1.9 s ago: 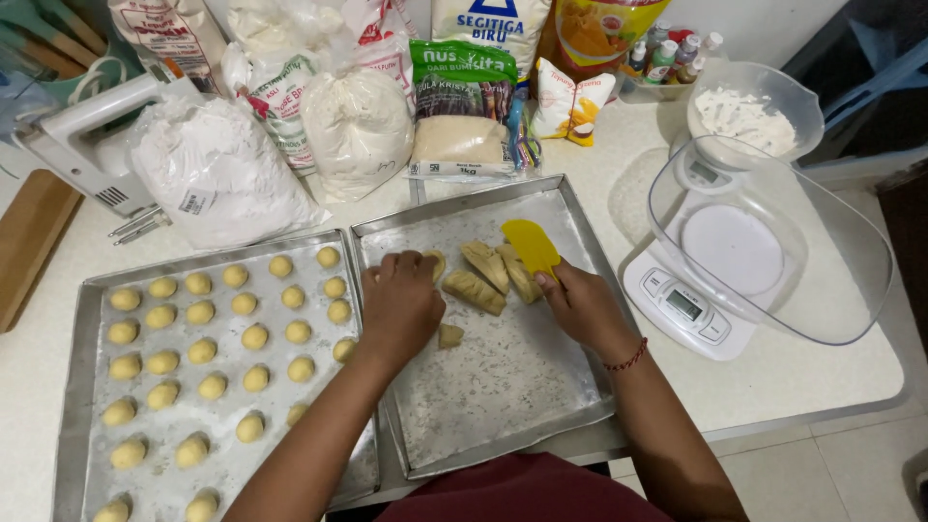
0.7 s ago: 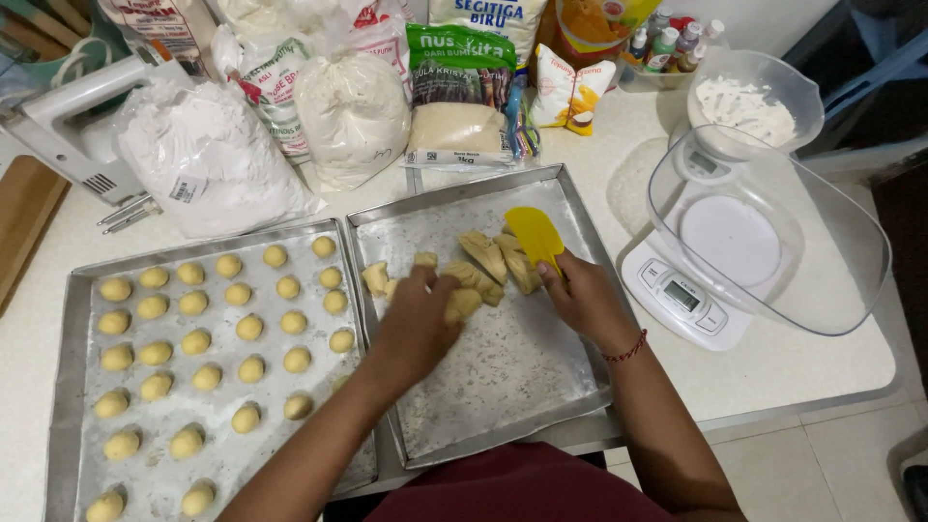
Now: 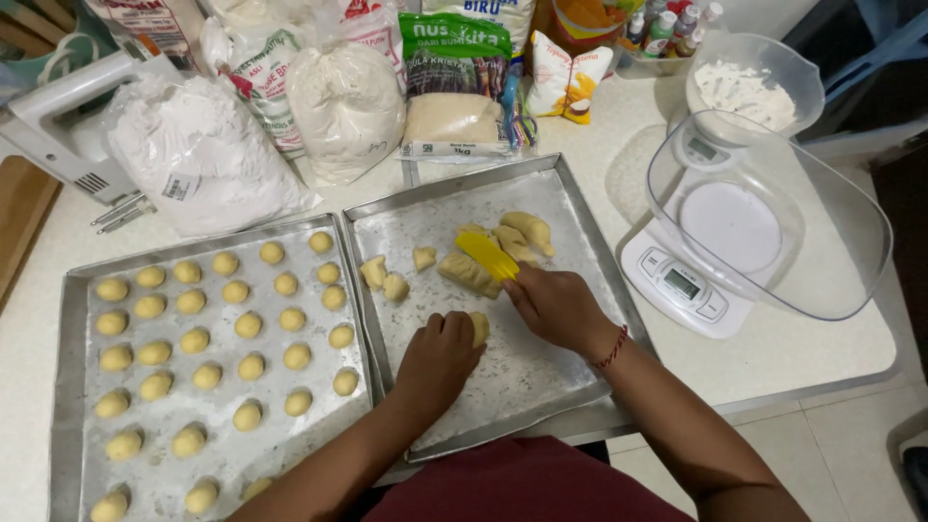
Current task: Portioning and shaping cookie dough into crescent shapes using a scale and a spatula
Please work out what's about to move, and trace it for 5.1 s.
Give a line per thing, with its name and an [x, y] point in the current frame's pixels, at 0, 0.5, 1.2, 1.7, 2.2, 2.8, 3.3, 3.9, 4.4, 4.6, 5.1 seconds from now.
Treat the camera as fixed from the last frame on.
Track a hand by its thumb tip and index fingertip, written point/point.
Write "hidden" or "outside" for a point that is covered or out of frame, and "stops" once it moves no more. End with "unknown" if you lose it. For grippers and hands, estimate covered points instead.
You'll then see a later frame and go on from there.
yellow plastic dough scraper: [487, 254] [481, 318] [462, 318] [470, 310] [467, 321] [453, 325] [445, 317] [469, 318] [453, 331] [451, 333] [441, 330]
short dough log: [476, 328] [472, 324] [468, 318] [468, 331] [462, 327] [454, 323] [447, 325] [457, 340] hidden hidden hidden
left hand: [478, 350]/[462, 322] [479, 349]/[457, 324] [457, 334]/[461, 338] [474, 351]/[454, 319] [455, 357]/[465, 339] [460, 353]/[463, 344] [464, 356]/[463, 340] [461, 362]/[456, 338] [455, 364]/[454, 347] [451, 368]/[463, 348] [441, 368]/[458, 348]
right hand: [507, 282]/[522, 295] [510, 346]/[524, 354] [495, 352]/[494, 330] [510, 341]/[508, 325] [493, 356]/[507, 351] [491, 360]/[481, 332] [483, 349]/[481, 334] [512, 347]/[510, 334] [483, 362]/[493, 350] [488, 364]/[491, 350] [482, 360]/[477, 343]

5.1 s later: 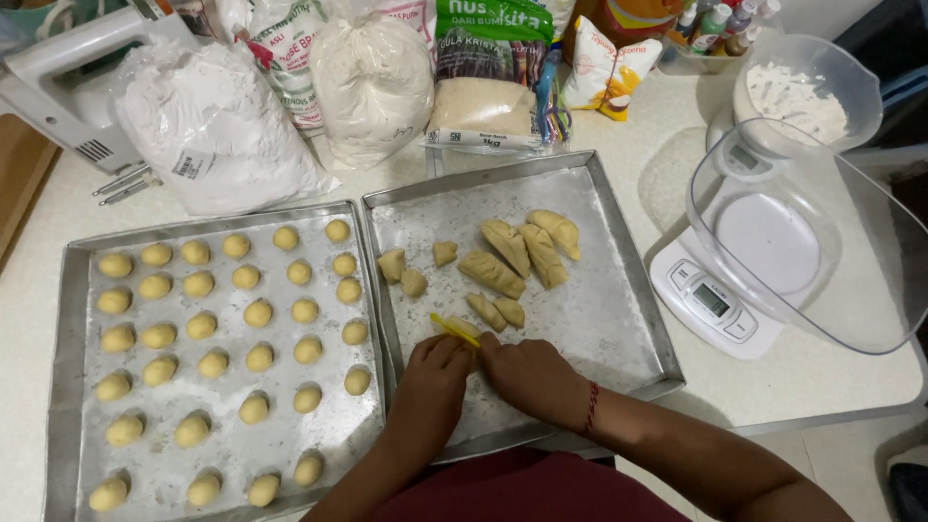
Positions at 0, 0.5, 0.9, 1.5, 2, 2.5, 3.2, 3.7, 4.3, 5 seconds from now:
yellow plastic dough scraper: [455, 331] [450, 321] [474, 338] [471, 287] [492, 275] [456, 322] [445, 326] [459, 325] [543, 245] [552, 242]
short dough log: hidden [462, 348] [467, 351] [465, 360] [452, 338] [452, 338] [452, 340] [452, 342] [441, 349] hidden
stubby dough piece: hidden hidden hidden hidden hidden hidden [455, 318] [463, 314] [465, 326] [474, 325]
left hand: [456, 373]/[475, 354] [458, 375]/[471, 358] [455, 372]/[461, 364] [454, 378]/[463, 340] [463, 362]/[434, 332] [469, 356]/[440, 338] [440, 362]/[462, 343] [429, 371]/[451, 355] [439, 365]/[437, 328] [490, 342]/[479, 250]
right hand: [497, 364]/[492, 346] [492, 348]/[490, 329] [526, 372]/[522, 360] [497, 327]/[510, 316] [510, 306]/[522, 315] [488, 353]/[502, 359] [487, 363]/[481, 343] [508, 366]/[499, 344] [557, 279]/[568, 287] [567, 274]/[573, 282]

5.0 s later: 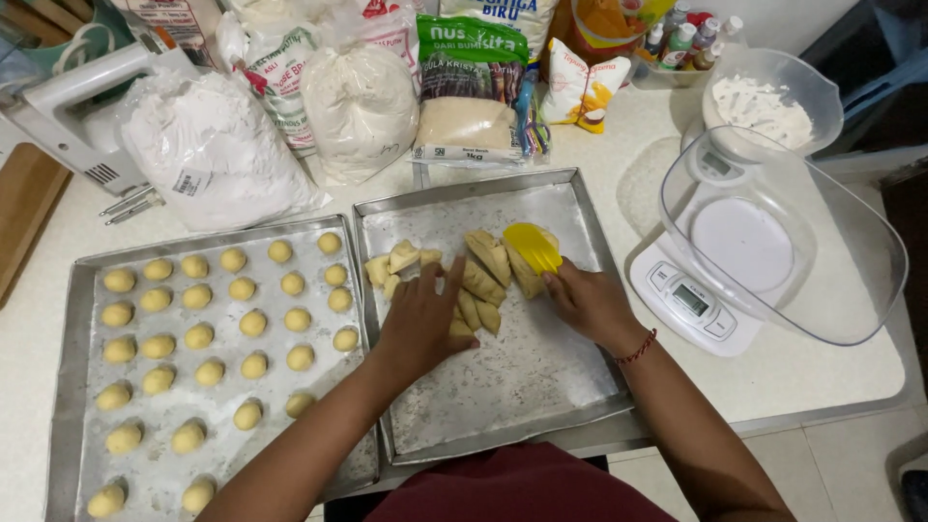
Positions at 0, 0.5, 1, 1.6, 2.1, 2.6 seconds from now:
thick dough log: [481, 283] [481, 283] [481, 283] [481, 283] [483, 288] [433, 363]
left hand: [476, 345]/[462, 257] [480, 374]/[455, 316] [445, 270]/[444, 258] [458, 299]/[482, 272] [456, 282]/[478, 266] [417, 379]/[423, 352]

